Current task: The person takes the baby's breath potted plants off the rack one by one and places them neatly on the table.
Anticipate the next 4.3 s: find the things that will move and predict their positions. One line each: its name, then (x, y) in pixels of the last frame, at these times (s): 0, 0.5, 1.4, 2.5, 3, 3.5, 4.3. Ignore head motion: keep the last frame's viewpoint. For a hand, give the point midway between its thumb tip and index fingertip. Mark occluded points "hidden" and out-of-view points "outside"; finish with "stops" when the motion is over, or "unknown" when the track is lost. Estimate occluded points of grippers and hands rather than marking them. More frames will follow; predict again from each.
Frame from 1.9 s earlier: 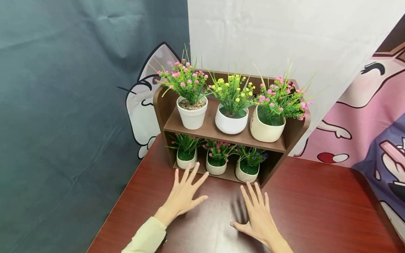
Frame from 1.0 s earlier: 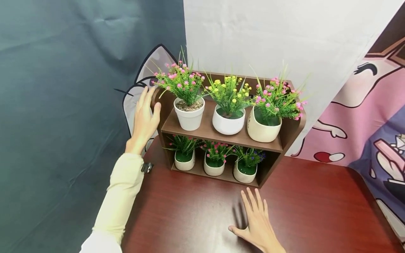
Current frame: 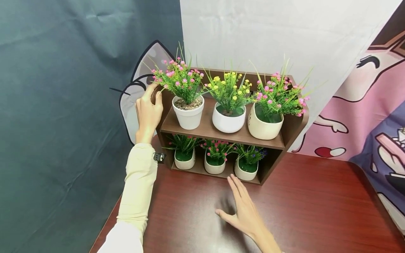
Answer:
pink flowers in white tapered pot with pebbles: (187, 101) (187, 101) (188, 101) (187, 104) (186, 124) (190, 151) (223, 188)
right hand: (223, 196) (204, 160) (194, 111) (191, 114) (190, 134) (194, 162) (228, 199)

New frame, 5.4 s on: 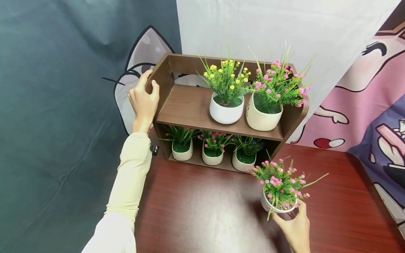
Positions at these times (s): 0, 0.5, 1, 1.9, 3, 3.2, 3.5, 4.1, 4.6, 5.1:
pink flowers in white tapered pot with pebbles: (279, 193) (291, 190) (292, 179) (283, 163) (281, 159) stops
right hand: (283, 207) (294, 204) (294, 191) (284, 172) (282, 170) (286, 174) (285, 182) (263, 180) (245, 157) (238, 121)

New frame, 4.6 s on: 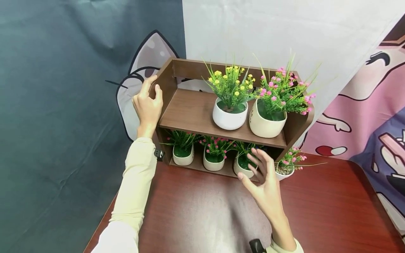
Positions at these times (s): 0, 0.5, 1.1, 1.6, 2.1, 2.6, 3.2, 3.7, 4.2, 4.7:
yellow flowers in round white pot: (230, 103) (230, 103) (231, 103) (230, 102) (226, 104) (223, 109) (222, 115) (222, 117) (222, 122) (223, 134)
right hand: (249, 163) (242, 127) (235, 111) (232, 111) (229, 114) (226, 119) (226, 125) (226, 126) (226, 132) (227, 147)

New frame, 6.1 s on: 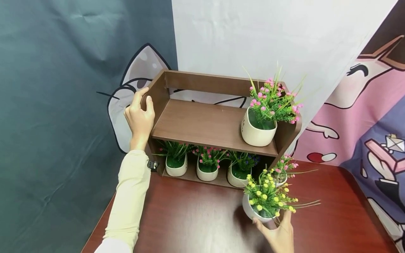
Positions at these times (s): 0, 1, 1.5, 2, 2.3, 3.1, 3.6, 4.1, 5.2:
yellow flowers in round white pot: (263, 200) (306, 205) (304, 198) (300, 187) (297, 182) stops
right hand: (269, 212) (308, 218) (309, 210) (305, 198) (305, 192) (308, 197) (314, 204) (296, 187) (263, 140)

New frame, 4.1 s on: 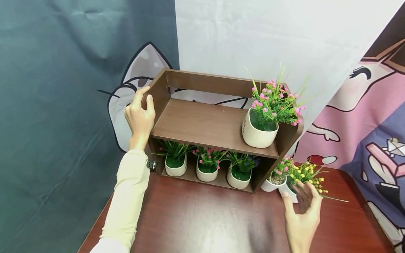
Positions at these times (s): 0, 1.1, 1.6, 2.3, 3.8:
pink flowers in cream pot with lettering: (263, 119) (263, 119) (264, 118) (263, 119) (262, 132)
right hand: (297, 190) (265, 142) (267, 129) (263, 125) (262, 140)

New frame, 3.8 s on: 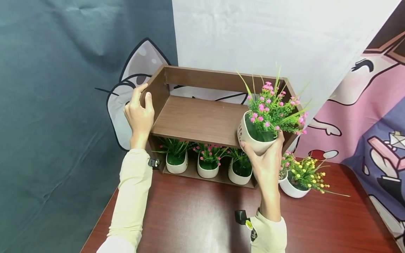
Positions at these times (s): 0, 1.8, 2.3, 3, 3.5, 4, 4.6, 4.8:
pink flowers in cream pot with lettering: (262, 128) hidden hidden (326, 228) (344, 211) (332, 190) (326, 188) (325, 187)

